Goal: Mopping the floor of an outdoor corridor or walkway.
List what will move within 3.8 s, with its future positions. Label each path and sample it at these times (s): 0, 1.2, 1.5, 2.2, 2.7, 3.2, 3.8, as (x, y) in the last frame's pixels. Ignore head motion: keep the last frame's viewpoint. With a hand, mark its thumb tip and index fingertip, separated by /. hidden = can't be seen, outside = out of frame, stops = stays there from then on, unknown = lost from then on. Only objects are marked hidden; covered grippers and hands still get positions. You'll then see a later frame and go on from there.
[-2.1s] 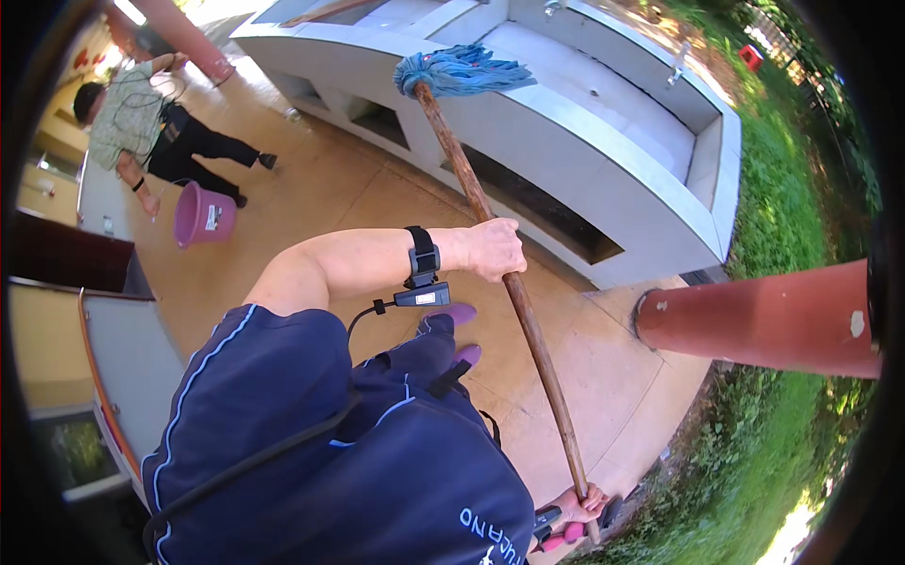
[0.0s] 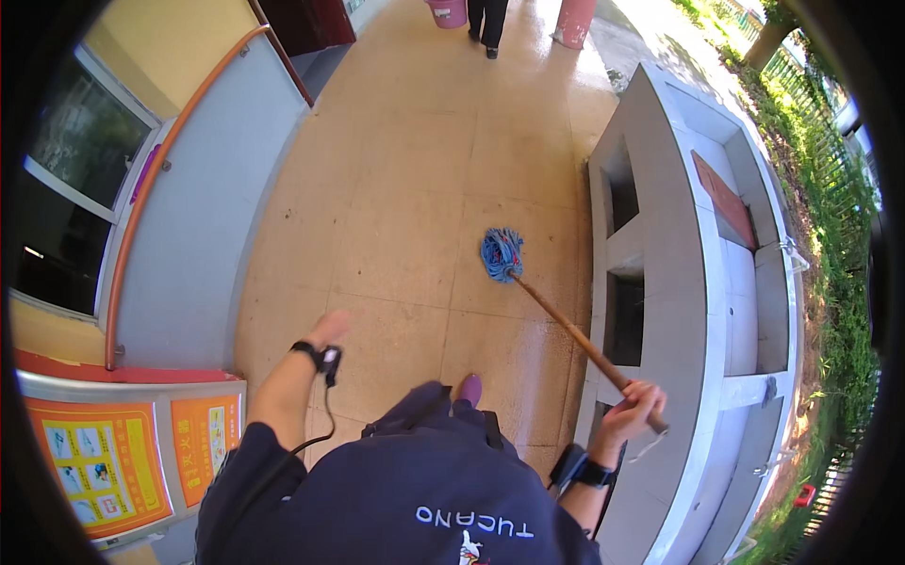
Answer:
blue string mop with wooden handle: (573, 332) (524, 76) (541, 21) outside outside outside outside
left hand: (347, 322)/(348, 320) (398, 115)/(399, 118) (356, 136)/(355, 141) (416, 36)/(415, 40) (428, 20)/(427, 22) (438, 10)/(438, 13) outside
right hand: (659, 382)/(646, 395) (561, 42)/(565, 48) outside outside outside outside outside

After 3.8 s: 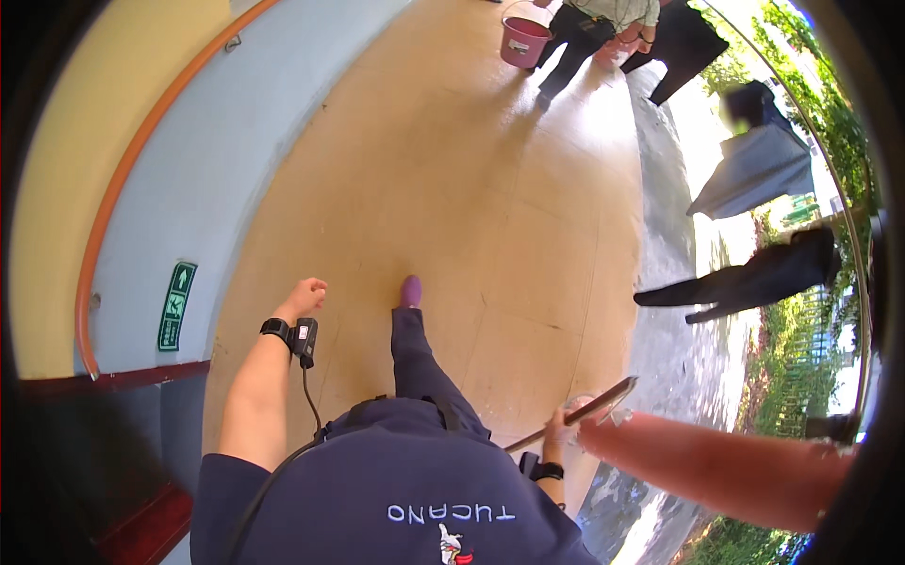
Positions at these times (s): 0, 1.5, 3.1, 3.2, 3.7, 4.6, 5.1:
blue string mop with wooden handle: (544, 432) (584, 73) outside outside outside outside outside
left hand: (323, 289)/(325, 285) (400, 58)/(401, 61) outside outside outside outside outside
right hand: (561, 406)/(561, 412) (617, 72)/(615, 73) outside outside outside outside outside

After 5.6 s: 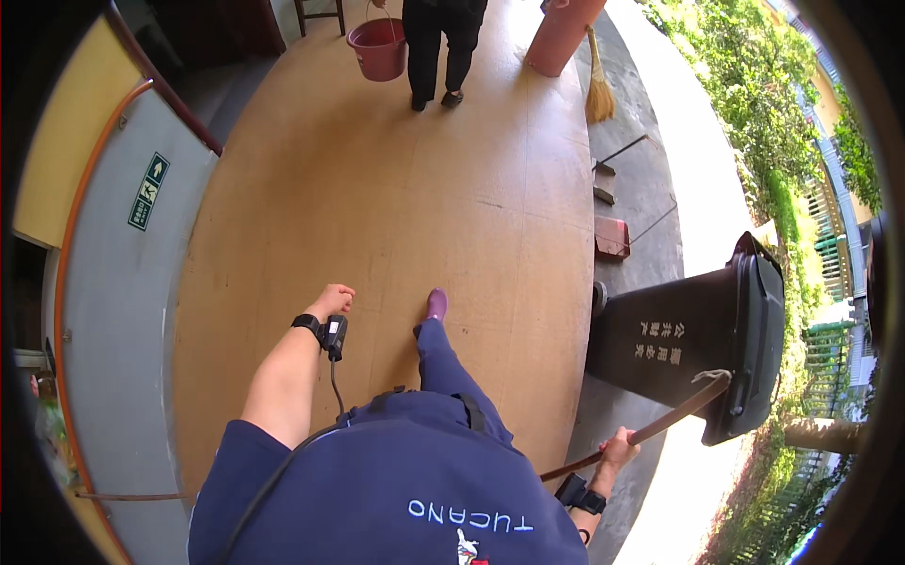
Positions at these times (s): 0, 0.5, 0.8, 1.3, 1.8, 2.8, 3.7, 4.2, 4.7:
blue string mop with wooden handle: (591, 459) (630, 177) (586, 82) (549, 66) (534, 23) outside outside outside outside
left hand: (351, 294)/(356, 291) (323, 265)/(324, 264) (336, 187)/(339, 191) (378, 72)/(379, 76) (386, 37)/(386, 42) outside outside outside outside
right hand: (626, 424)/(621, 431) (699, 166)/(694, 176) (646, 88)/(641, 90) (584, 61)/(582, 63) (548, 15)/(546, 17) outside outside outside outside

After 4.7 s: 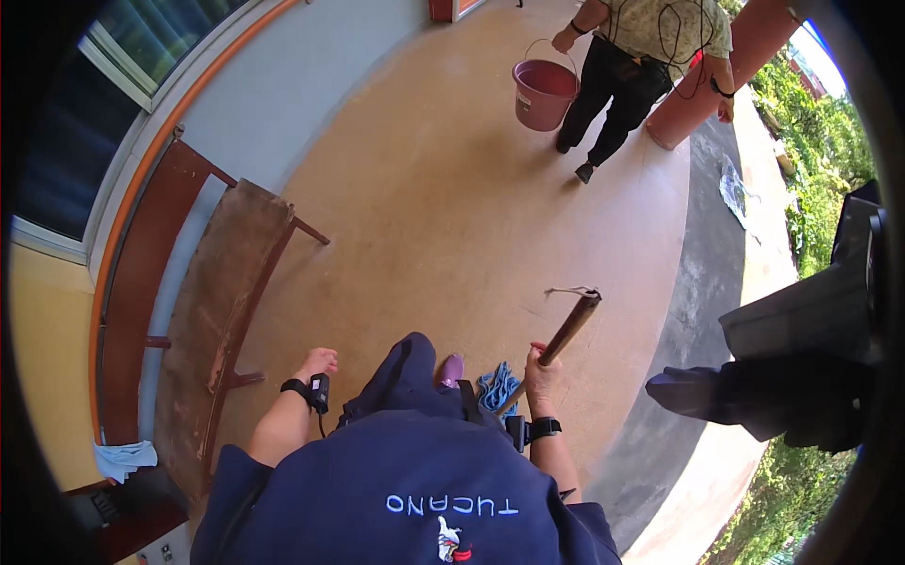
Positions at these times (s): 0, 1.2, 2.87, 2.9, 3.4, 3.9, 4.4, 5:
blue string mop with wooden handle: (526, 383) (633, 167) (621, 2) (621, 1) outside (624, 4) outside outside
left hand: (334, 355)/(338, 352) (403, 125)/(407, 127) (495, 10)/(496, 13) (497, 8)/(497, 11) (508, 1)/(509, 5) outside outside outside
right hand: (536, 344)/(535, 340) (641, 150)/(638, 151) (653, 1)/(654, 1) (654, 0)/(655, 0) outside (635, 5)/(634, 5) outside outside

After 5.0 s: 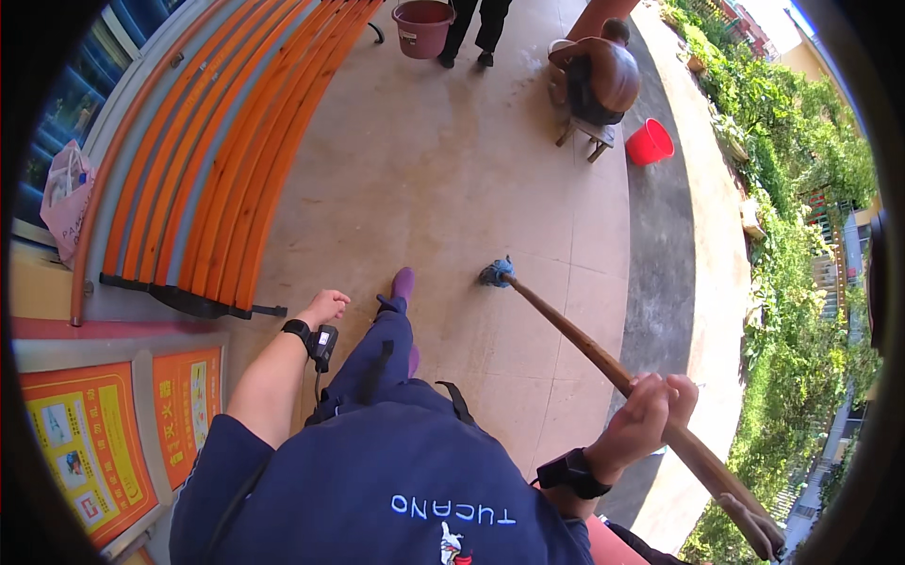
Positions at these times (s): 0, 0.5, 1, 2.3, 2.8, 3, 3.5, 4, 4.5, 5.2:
blue string mop with wooden handle: (587, 346) (570, 176) (549, 168) (551, 42) outside outside outside outside outside outside
left hand: (343, 301)/(350, 298) (433, 206)/(441, 208) (508, 205)/(513, 206) (523, 95)/(514, 96) (506, 44)/(500, 45) (500, 25)/(494, 27) outside outside outside outside
right hand: (666, 384)/(671, 374) (710, 242)/(729, 230) (636, 216)/(635, 211) outside outside outside outside outside outside outside

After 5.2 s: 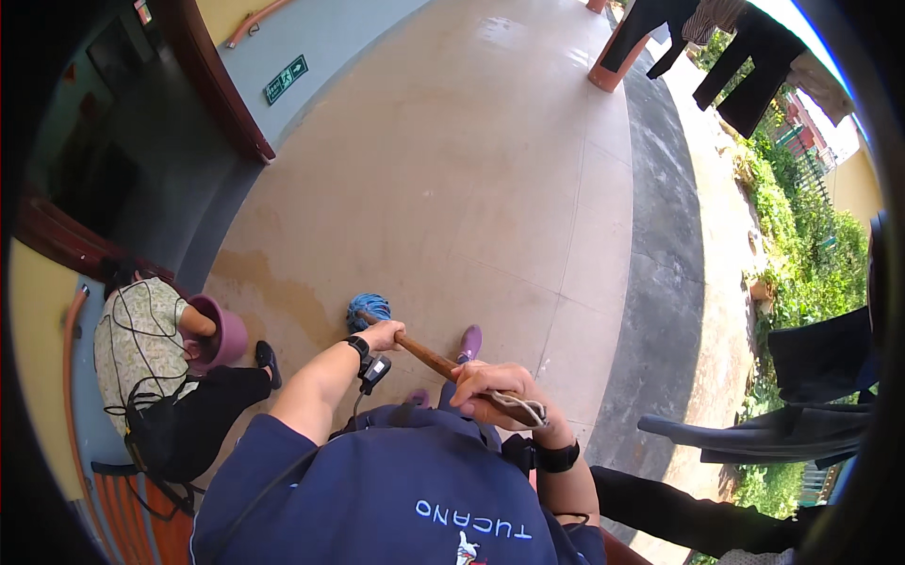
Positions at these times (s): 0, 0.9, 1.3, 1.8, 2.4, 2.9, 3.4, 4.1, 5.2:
blue string mop with wooden handle: (428, 356) (471, 131) (490, 47) outside outside (555, 6) outside outside outside
left hand: (404, 345)/(402, 333) (440, 195)/(433, 196) (457, 94)/(451, 93) (497, 12)/(497, 9) (424, 51)/(421, 55) (467, 5)/(466, 8) outside outside outside
right hand: (466, 404)/(462, 401) (507, 61)/(504, 62) outside outside outside outside outside outside outside

